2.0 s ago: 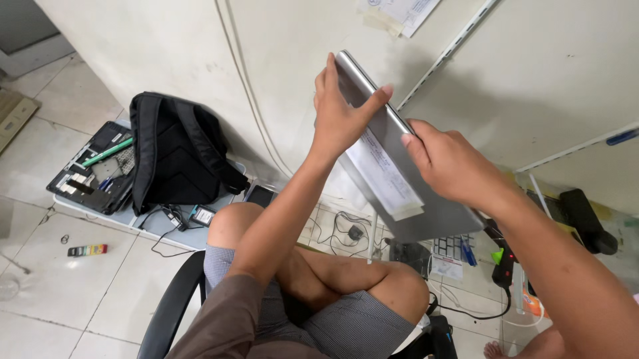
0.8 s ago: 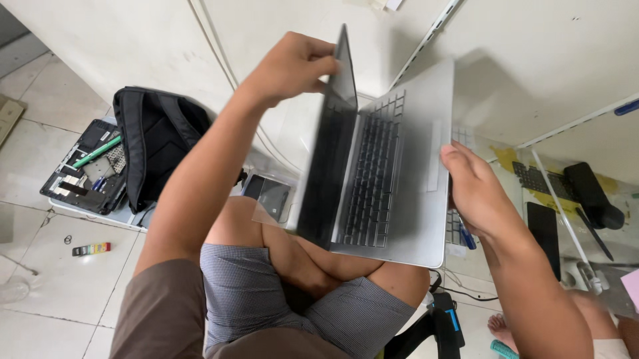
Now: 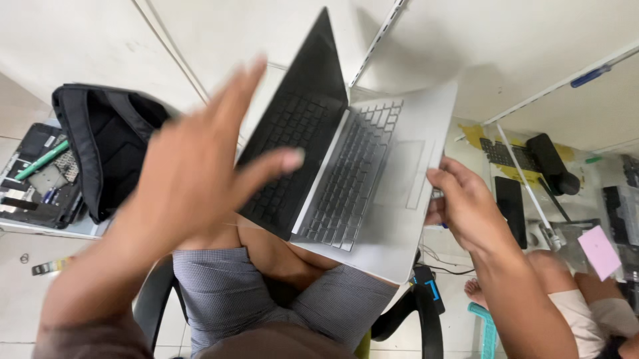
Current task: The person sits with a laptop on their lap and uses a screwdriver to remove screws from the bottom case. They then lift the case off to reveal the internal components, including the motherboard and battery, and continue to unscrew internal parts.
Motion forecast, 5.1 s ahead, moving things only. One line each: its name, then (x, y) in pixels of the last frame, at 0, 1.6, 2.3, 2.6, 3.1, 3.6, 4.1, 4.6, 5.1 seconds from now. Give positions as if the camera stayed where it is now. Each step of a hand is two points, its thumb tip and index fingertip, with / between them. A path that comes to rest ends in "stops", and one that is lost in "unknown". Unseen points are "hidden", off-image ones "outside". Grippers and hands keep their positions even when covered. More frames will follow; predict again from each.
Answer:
silver laptop: (339, 175) (318, 151) (297, 154) (300, 153) (302, 151) (304, 150) (303, 150) (306, 152) (310, 152)
right hand: (430, 172)/(420, 168) (325, 245)/(327, 267) (247, 255)/(255, 254) (254, 248)/(263, 245) (259, 252)/(260, 241) (254, 259)/(247, 253) (260, 263)/(250, 250) (269, 257)/(258, 251) (309, 251)/(298, 256)

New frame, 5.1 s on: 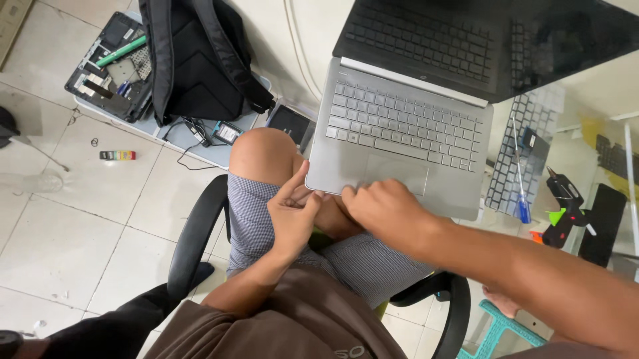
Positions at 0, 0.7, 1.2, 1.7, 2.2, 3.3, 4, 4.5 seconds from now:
left hand: (320, 192)/(305, 163) (314, 190)/(299, 165) (348, 220)/(301, 172) (416, 214)/(401, 189) (403, 217)/(390, 198) (399, 224)/(390, 198) (414, 230)/(404, 215) (453, 202)/(448, 206)
right hand: (374, 204)/(362, 206) (433, 207)/(424, 209) (443, 218)/(431, 220) (443, 218)/(441, 228) (434, 224)/(444, 231) (441, 214)/(430, 226) (472, 217)/(475, 225) (473, 221)/(473, 215)

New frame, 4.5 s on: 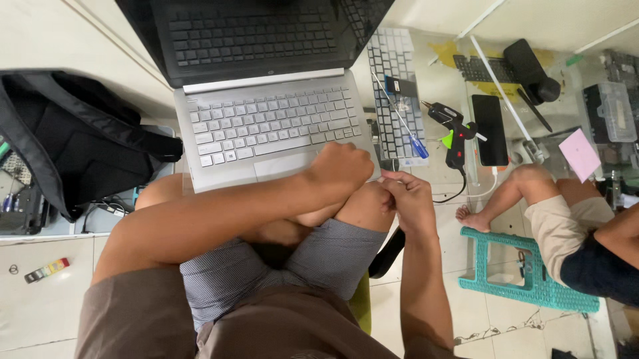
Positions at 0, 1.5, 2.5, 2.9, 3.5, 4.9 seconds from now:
left hand: (355, 173)/(352, 179) (371, 179)/(371, 187) (378, 183)/(376, 190) (387, 181)/(387, 188) (274, 178)/(257, 142) (283, 192)/(276, 184)
right hand: (383, 181)/(382, 175) (386, 170)/(384, 171) (380, 154)/(384, 154) stops

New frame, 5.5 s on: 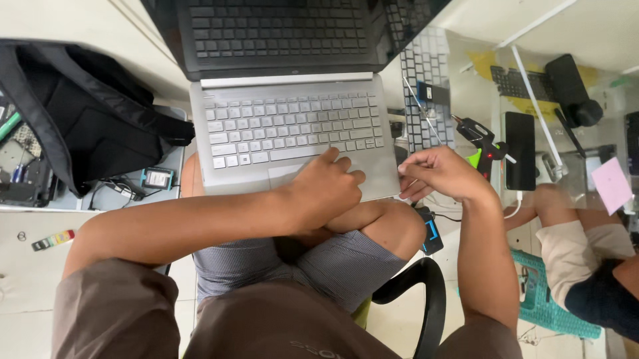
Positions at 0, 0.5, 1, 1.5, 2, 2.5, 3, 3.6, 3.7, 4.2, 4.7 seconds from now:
left hand: (339, 190)/(342, 197) (352, 209)/(357, 206) (353, 226)/(356, 213) (359, 219)/(369, 219) (353, 217)/(373, 217) (349, 217)/(369, 214) (340, 215)/(336, 217) (399, 194)/(403, 180) (400, 188)/(398, 184) (407, 210)/(414, 191) (402, 208)/(404, 206)
right hand: (399, 171)/(398, 176) (378, 216)/(368, 214) (344, 212)/(340, 222) (352, 211)/(376, 205) (375, 194)/(412, 169) (366, 202)/(418, 168) (387, 197)/(409, 168) (398, 194)/(399, 179) (398, 192)/(396, 182) (411, 189)/(403, 185) (403, 165)/(404, 166)

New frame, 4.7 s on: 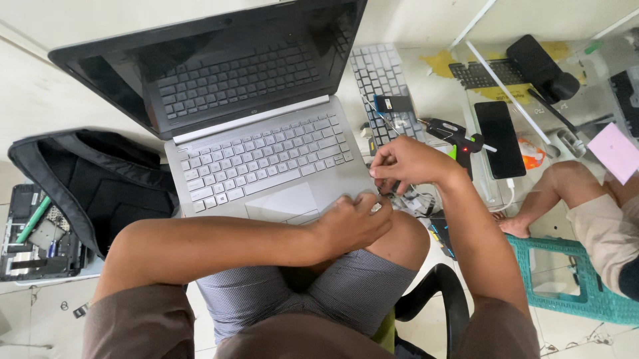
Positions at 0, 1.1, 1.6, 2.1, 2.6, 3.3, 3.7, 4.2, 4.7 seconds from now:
left hand: (377, 217)/(381, 215) (389, 211)/(381, 213) (390, 216)/(392, 208) (397, 213)/(394, 212) (391, 213)/(385, 217) (382, 198)/(369, 216) (384, 206)/(375, 216) (392, 211)/(382, 216) (389, 210)/(376, 218)
right hand: (370, 175)/(374, 176) (356, 157)/(368, 159) (346, 127)/(356, 130) (339, 105)/(347, 112) (344, 109)/(344, 113) (342, 113)/(344, 114) (343, 113)/(345, 116) (334, 107)/(341, 104) (344, 101)/(342, 105)

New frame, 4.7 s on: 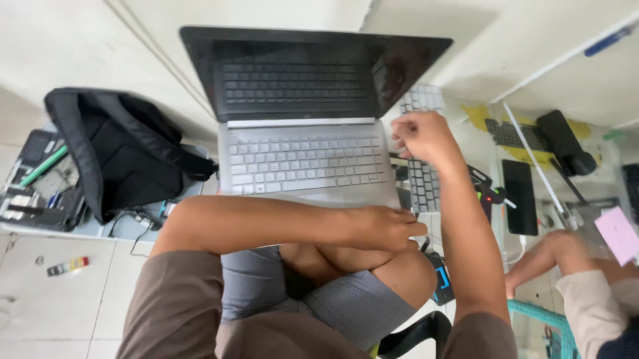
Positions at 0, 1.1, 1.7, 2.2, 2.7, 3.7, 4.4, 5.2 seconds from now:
silver laptop: (303, 136) (284, 147) (287, 144) (286, 147) (294, 143) (296, 140) (294, 141) (290, 145)
left hand: (415, 235)/(401, 240) (226, 260)/(210, 210) (228, 257)/(212, 208) (219, 247)/(211, 205) (215, 226)/(217, 179) (216, 226)/(217, 177) (216, 224)/(219, 176) (216, 220)/(218, 178)
right hand: (396, 126)/(391, 129) (267, 246)/(241, 220) (275, 242)/(232, 223) (268, 247)/(238, 231) (265, 250)/(242, 235) (251, 243)/(222, 205) (266, 238)/(222, 220) (254, 246)/(226, 229)

